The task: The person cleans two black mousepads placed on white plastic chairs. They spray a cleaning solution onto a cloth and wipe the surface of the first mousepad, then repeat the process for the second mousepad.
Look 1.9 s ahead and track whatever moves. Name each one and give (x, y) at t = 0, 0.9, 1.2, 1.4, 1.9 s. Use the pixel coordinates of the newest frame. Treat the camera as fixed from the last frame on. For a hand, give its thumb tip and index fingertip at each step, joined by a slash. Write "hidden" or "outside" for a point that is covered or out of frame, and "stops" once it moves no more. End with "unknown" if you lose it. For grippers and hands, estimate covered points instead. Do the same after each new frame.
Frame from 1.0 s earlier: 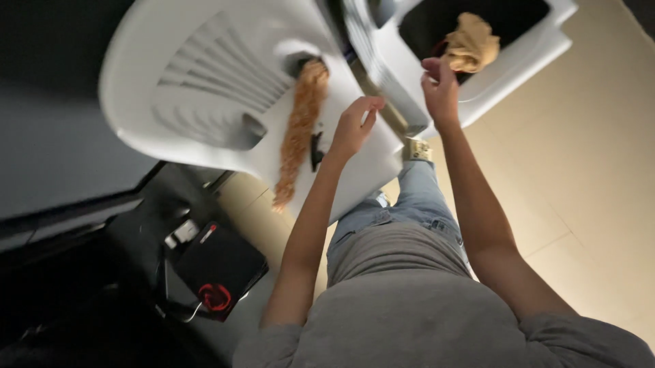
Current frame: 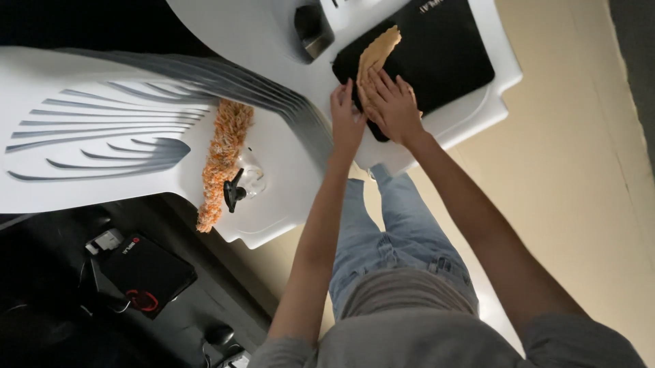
tan cleaning cloth: (376, 70) (370, 85) (411, 41) (460, 30) (418, 92)
left hand: (365, 113)/(351, 79) (364, 113)/(353, 86) (371, 114)/(355, 90) stops
right hand: (367, 108)/(364, 81) (370, 115)/(374, 103) (397, 53)/(395, 20) (439, 22)/outside (412, 111)/(410, 93)

